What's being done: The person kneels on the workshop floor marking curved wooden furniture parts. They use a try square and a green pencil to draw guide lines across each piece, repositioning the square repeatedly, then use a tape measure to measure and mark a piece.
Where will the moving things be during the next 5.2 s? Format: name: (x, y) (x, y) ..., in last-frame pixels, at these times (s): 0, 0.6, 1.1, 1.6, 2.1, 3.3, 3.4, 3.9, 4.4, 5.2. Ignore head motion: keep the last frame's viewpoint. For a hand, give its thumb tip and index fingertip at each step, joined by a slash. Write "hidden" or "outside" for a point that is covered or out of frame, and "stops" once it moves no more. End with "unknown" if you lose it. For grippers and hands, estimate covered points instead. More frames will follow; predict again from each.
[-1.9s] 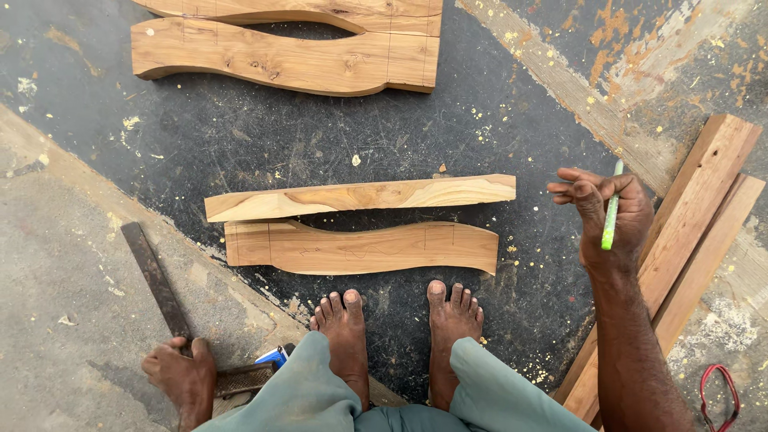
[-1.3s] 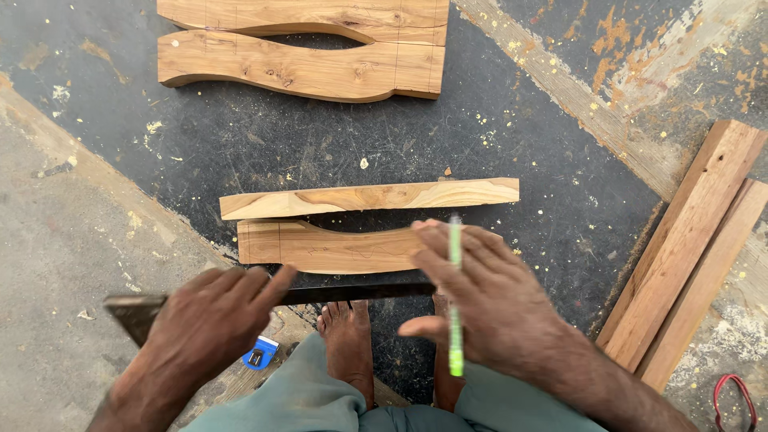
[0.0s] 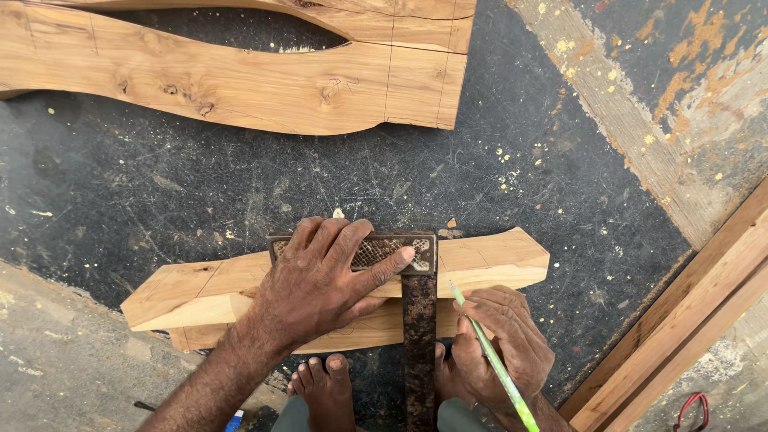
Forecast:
dark metal try square: (419, 300) (430, 302) (429, 302) (426, 301) (459, 304) stops
green pencil: (492, 358) (488, 350) (483, 371) (537, 367) (545, 348) (531, 349) (528, 350) (521, 357) (534, 354) (513, 356)
left hand: (380, 309)/(410, 253) (390, 310)/(422, 260) (388, 303)/(419, 257) (392, 311)/(414, 257) (421, 317)/(448, 264) (417, 315)/(446, 262) (416, 316)/(446, 261) (414, 313)/(445, 260) stops
right hand: (463, 316)/(470, 306) (459, 312)/(464, 299) (460, 331)/(460, 319) (500, 320)/(501, 307) (501, 311)/(504, 294) (488, 314)/(492, 294) (488, 314)/(492, 295) (481, 320)/(485, 301) (489, 317)/(492, 294) (484, 333)/(488, 309)

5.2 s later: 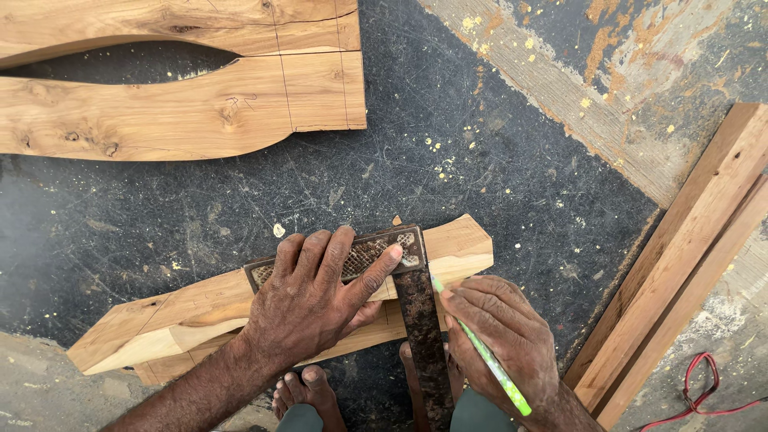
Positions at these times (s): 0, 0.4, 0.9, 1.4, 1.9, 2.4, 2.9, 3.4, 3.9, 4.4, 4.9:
dark metal try square: (415, 298) (417, 294) (337, 308) (338, 278) (331, 279) (332, 277) (330, 277) (330, 273) (330, 275) (300, 267) (247, 337)
green pencil: (479, 344) (481, 337) (475, 245) (479, 259) (450, 230) (447, 225) (494, 221) (488, 216) (525, 203) (474, 139) (468, 181)
curved wooden furniture leg: (290, 295) (291, 296) (298, 273) (284, 232) (282, 226) (284, 223) (281, 226) (281, 222) (288, 203) (272, 188) (282, 205)
left hand: (379, 307)/(396, 253) (379, 301)/(396, 247) (293, 299)/(263, 249) (302, 260)/(271, 224) (300, 251)/(271, 214) (302, 249)/(273, 209) (296, 253)/(273, 211) (298, 250)/(271, 207) (295, 252)/(273, 206) (236, 239)/(196, 201) (189, 334)/(158, 318)
right hand: (449, 324)/(448, 299) (452, 315)/(450, 295) (449, 254)/(445, 216) (447, 243)/(433, 228) (406, 207)/(405, 196) (404, 205)/(405, 193) (451, 198)/(449, 191) (445, 195)/(443, 187) (485, 197)/(501, 159) (462, 131)/(471, 110) (446, 197)/(466, 158)

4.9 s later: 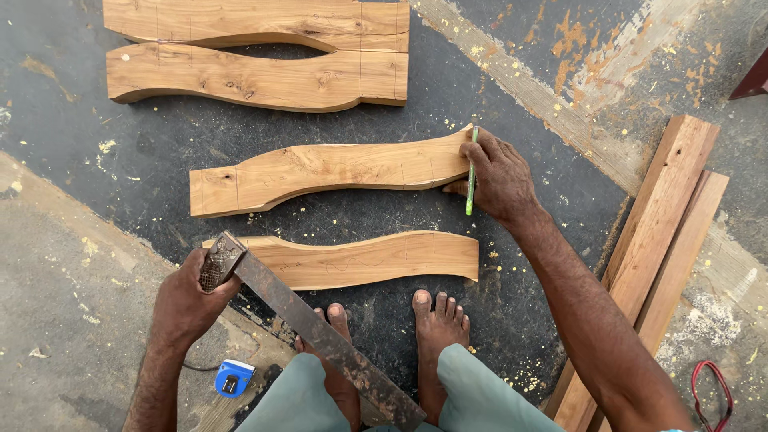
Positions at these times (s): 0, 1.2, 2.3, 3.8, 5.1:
dark metal try square: (278, 298) (396, 220) (400, 225) (412, 235) (415, 233)
green pencil: (472, 172) (518, 221) (451, 182) (475, 193) (462, 206)
curved wooden furniture leg with dark streak: (340, 264) (331, 208) (326, 206) (325, 222) (326, 220)
left hand: (235, 280)/(214, 265) (375, 165)/(365, 160) (383, 214)/(395, 163) (388, 225)/(406, 176) (385, 222)/(409, 174)
right hand: (454, 187)/(470, 152) (488, 199)/(475, 191) (427, 197)/(424, 195) (448, 209)/(445, 204) (441, 208)/(439, 200)

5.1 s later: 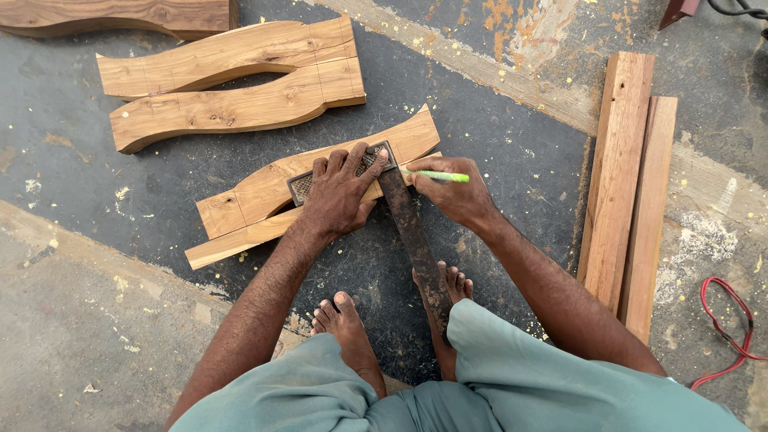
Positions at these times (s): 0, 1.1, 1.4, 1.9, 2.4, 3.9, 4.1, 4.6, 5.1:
dark metal try square: (403, 211) (337, 295) (339, 285) stops
green pencil: (437, 175) (434, 161) (437, 156) (452, 145) (453, 144) (426, 155) (441, 149) (492, 198) (436, 220)
curved wooden furniture leg with dark streak: (318, 215) (321, 192) (319, 191) (307, 159) (306, 159) (305, 159) (306, 159) (286, 153) (286, 153)
left hand: (373, 207)/(384, 158) (301, 296)/(266, 276) (336, 249)/(310, 203) (318, 191)/(325, 145) (315, 192)/(323, 145) (316, 192)/(324, 143) (318, 192)/(325, 143) (235, 255)/(215, 256) (236, 334)/(191, 332)
right hand: (418, 181)/(416, 175) (420, 156)/(414, 147) (431, 151)/(425, 144) (433, 151)/(423, 148) (429, 156)/(426, 150) (400, 165)/(397, 160) (413, 157)/(409, 153) (467, 195)/(453, 206) (414, 222)/(407, 227)

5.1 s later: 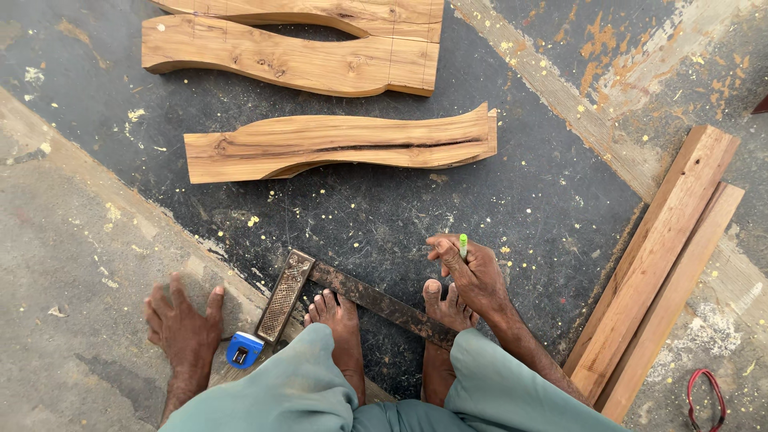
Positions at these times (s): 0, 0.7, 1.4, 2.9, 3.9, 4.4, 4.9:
green pencil: (463, 247) (479, 226) (419, 232) (482, 151) (482, 150) (499, 120) (524, 108)
blue tape measure: (244, 350) (218, 350) (387, 268) (319, 182) (317, 180) (318, 150) (313, 143)
left hand: (219, 294)/(174, 280) (270, 338)/(231, 317) (391, 282)/(380, 240) (328, 175)/(322, 167) (328, 173)/(320, 168) (329, 146)/(322, 143) (324, 141)/(317, 136)
right hand: (442, 244)/(429, 244) (453, 223)/(446, 225) (390, 259)/(390, 262) (479, 153)/(491, 135) (480, 154)/(492, 137) (487, 131)/(496, 113) (504, 112)/(502, 134)

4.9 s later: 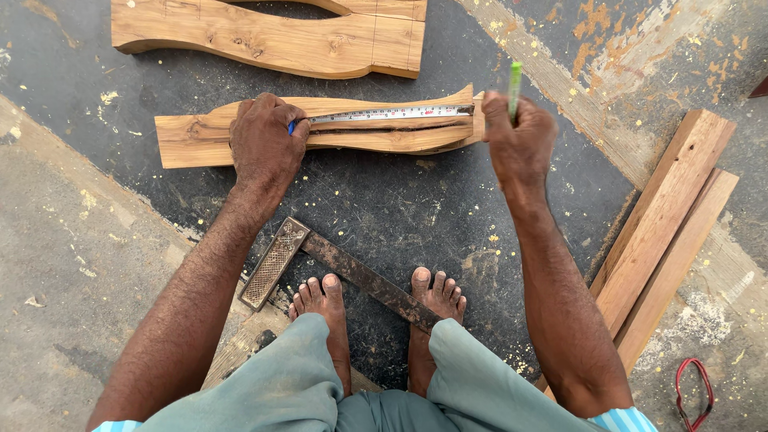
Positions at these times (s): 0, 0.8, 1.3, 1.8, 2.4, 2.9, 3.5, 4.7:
green pencil: (514, 91) (468, 126) (470, 126) (469, 122) (487, 119) (487, 120) (488, 122) (442, 126)
blue tape measure: (289, 125) (293, 129) (295, 127) (293, 126) (312, 122) (313, 122) (315, 122) (321, 121)
left hand: (308, 126)/(300, 120) (312, 124)/(304, 122) (312, 124)/(304, 122) (312, 123)/(305, 121) (329, 121)/(322, 118) (329, 122)/(321, 120) (330, 122)/(322, 121) (336, 122)/(327, 119)
right hand: (493, 96)/(492, 119) (436, 123)/(435, 113) (437, 124)/(436, 116) (453, 114)/(451, 97) (471, 106)/(468, 94) (469, 108)/(469, 95) (470, 110)/(470, 96) (409, 123)/(406, 118)

